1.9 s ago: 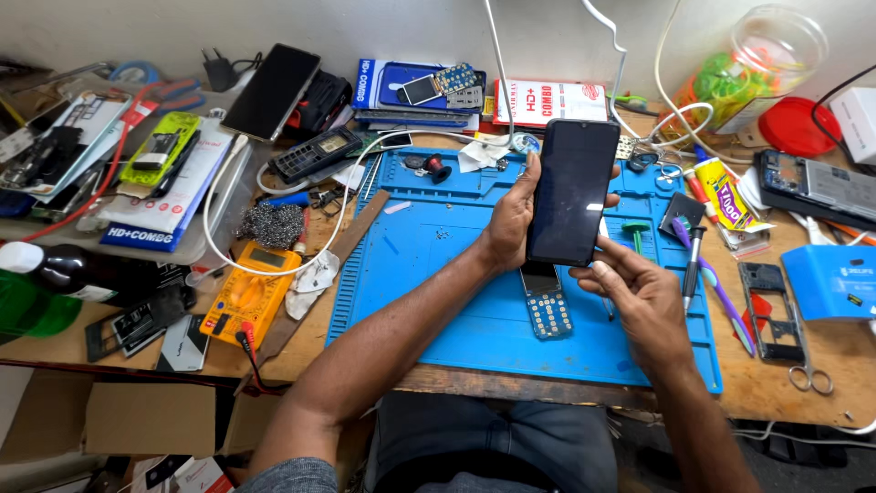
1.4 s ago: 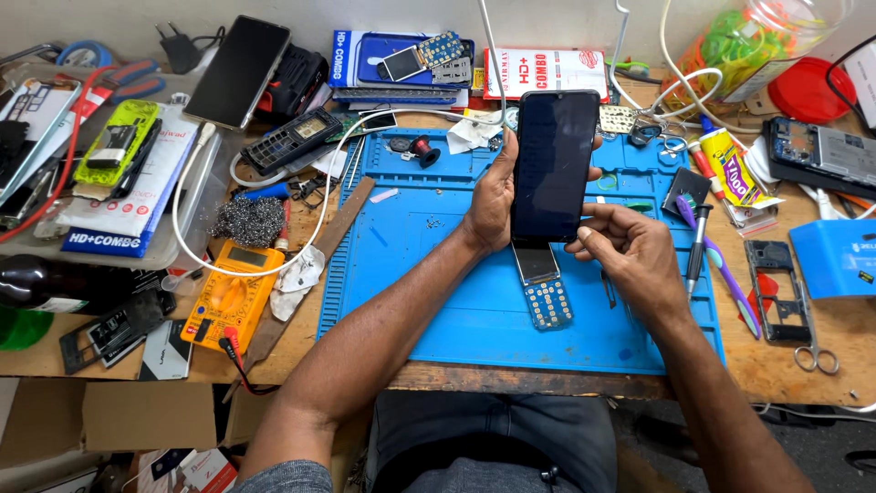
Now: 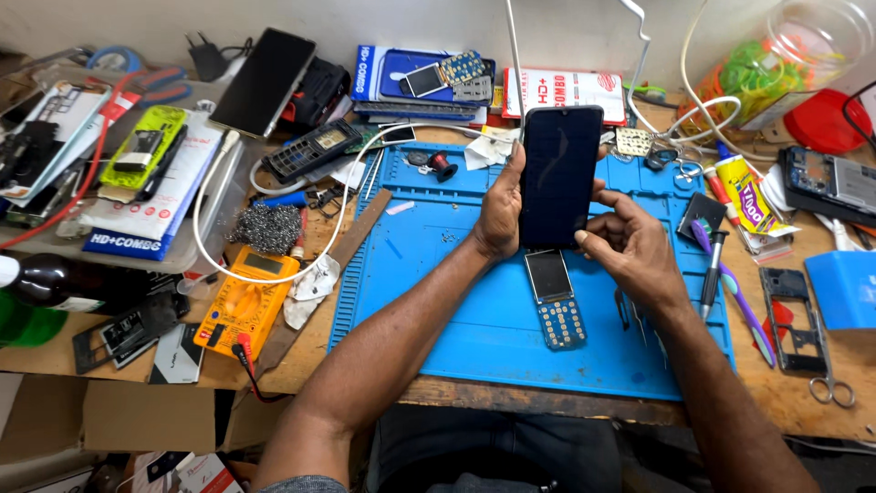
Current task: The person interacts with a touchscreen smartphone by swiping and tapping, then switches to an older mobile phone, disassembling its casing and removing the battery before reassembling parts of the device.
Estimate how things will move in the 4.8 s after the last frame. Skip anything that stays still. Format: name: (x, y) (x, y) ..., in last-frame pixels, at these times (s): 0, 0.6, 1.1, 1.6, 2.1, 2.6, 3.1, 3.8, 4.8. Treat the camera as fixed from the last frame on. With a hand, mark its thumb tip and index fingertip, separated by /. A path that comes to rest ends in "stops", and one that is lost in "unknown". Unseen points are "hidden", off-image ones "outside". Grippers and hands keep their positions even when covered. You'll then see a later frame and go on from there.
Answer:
right hand: (579, 238)/(587, 195) (813, 205)/(771, 162) (845, 243)/(792, 176) (621, 221)/(649, 166) (573, 231)/(608, 164) (616, 214)/(637, 165) (594, 245)/(593, 230) (579, 250)/(568, 230) (545, 267)/(546, 231)

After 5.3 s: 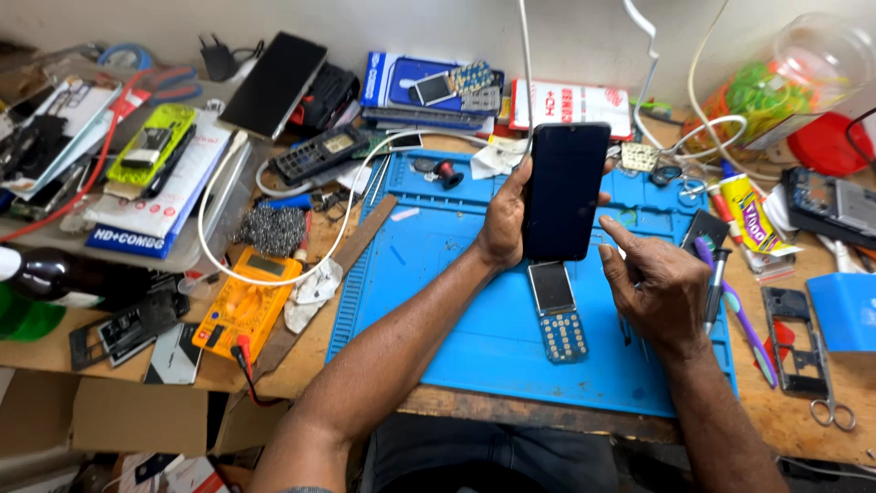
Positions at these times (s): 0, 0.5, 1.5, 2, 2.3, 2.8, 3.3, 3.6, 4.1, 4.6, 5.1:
black touchscreen smartphone: (565, 192) (565, 194) (573, 173) (592, 160) (589, 162) (592, 164) (595, 163) (603, 164) (606, 168) (595, 167) (593, 164)
left hand: (527, 154)/(590, 145) (528, 156)/(588, 146) (530, 140)/(588, 141) (542, 166)/(590, 159) (539, 169)/(577, 159) (538, 173)/(573, 162) (524, 165)/(580, 159) (530, 172)/(582, 157) (533, 175)/(584, 162) (524, 172)/(572, 161) (533, 173)/(569, 157)
right hand: (604, 246)/(609, 216) (628, 207)/(636, 165) (563, 257)/(582, 178) (575, 237)/(593, 182) (590, 240)/(607, 172) (606, 228)/(603, 197) (601, 228)/(603, 199) (579, 230)/(619, 185) (596, 221)/(619, 187) (625, 218)/(611, 191) (617, 223)/(610, 185)

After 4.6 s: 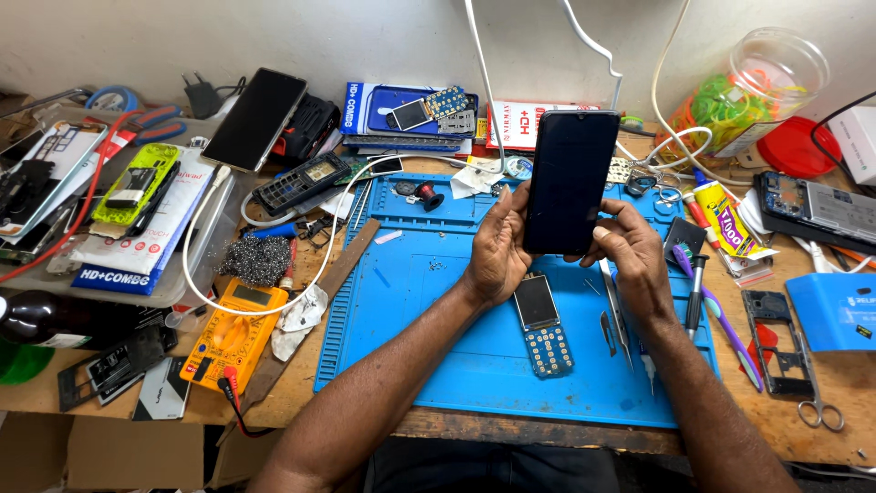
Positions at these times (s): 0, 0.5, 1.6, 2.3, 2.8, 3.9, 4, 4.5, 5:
right hand: (601, 230)/(588, 204) (595, 235)/(587, 198) (563, 255)/(586, 201) (560, 262)/(582, 202) (605, 221)/(619, 188) (658, 218)/(635, 191) (656, 220)/(633, 192) (647, 218)/(629, 189) (577, 243)/(600, 188)

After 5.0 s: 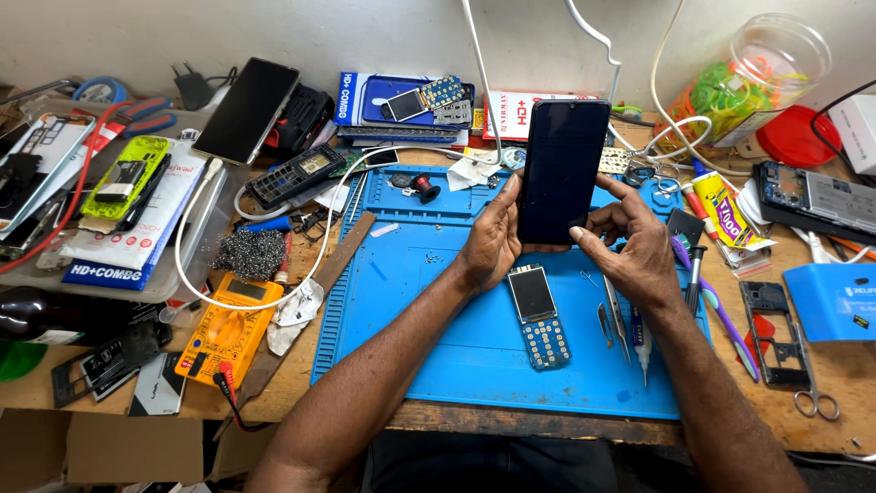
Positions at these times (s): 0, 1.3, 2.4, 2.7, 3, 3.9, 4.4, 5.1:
right hand: (575, 235)/(598, 178) (590, 224)/(601, 178) (583, 234)/(601, 179) (596, 223)/(604, 179) (624, 208)/(620, 176) (563, 240)/(561, 203) (565, 235)/(576, 185) (573, 232)/(586, 184)

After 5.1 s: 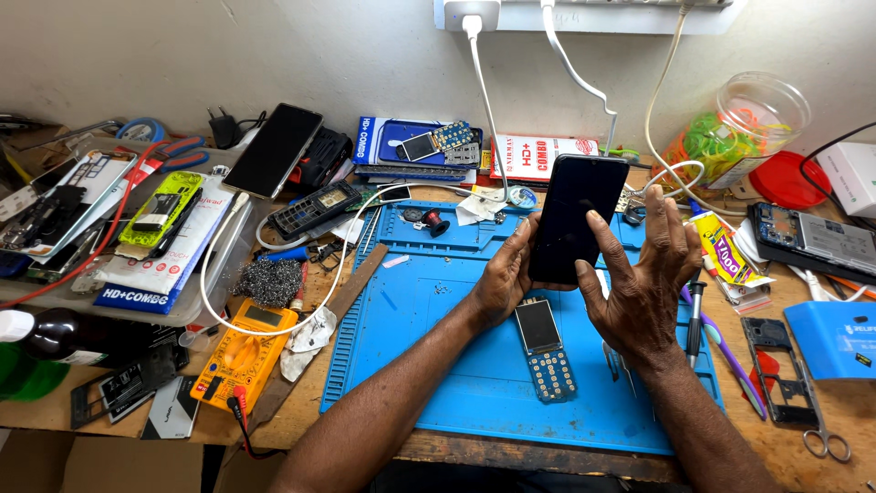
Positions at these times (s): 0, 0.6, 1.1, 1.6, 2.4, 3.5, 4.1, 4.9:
left hand: (522, 223)/(560, 210) (516, 216)/(555, 198) (559, 266)/(555, 197) (530, 236)/(551, 196) (524, 231)/(548, 199) (520, 227)/(551, 200) (514, 225)/(549, 200) (513, 225)/(544, 200)
right hand: (578, 265)/(590, 220) (612, 251)/(640, 203) (619, 252)/(647, 200) (618, 251)/(647, 201) (586, 265)/(597, 220) (639, 244)/(629, 216) stops

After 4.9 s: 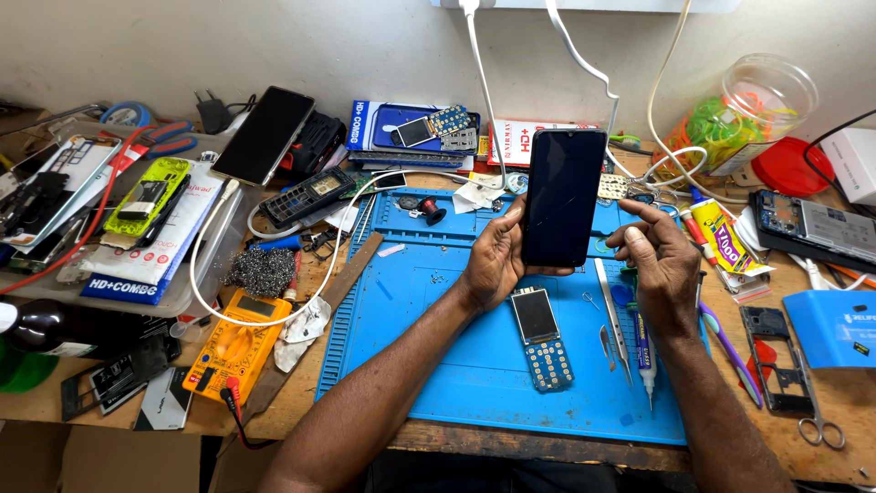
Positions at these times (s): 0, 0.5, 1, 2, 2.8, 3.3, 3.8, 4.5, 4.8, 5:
black touchscreen smartphone: (563, 199) (560, 200) (560, 200) (561, 201) (561, 200) (560, 200) (560, 200) (560, 210) (571, 225) (542, 289)
left hand: (509, 211)/(541, 186) (508, 212)/(538, 185) (509, 211)/(540, 187) (509, 211)/(542, 188) (509, 213)/(542, 189) (508, 212)/(540, 188) (508, 208)/(546, 188) (516, 209)/(550, 192) (517, 240)/(534, 205) (478, 276)/(520, 271)

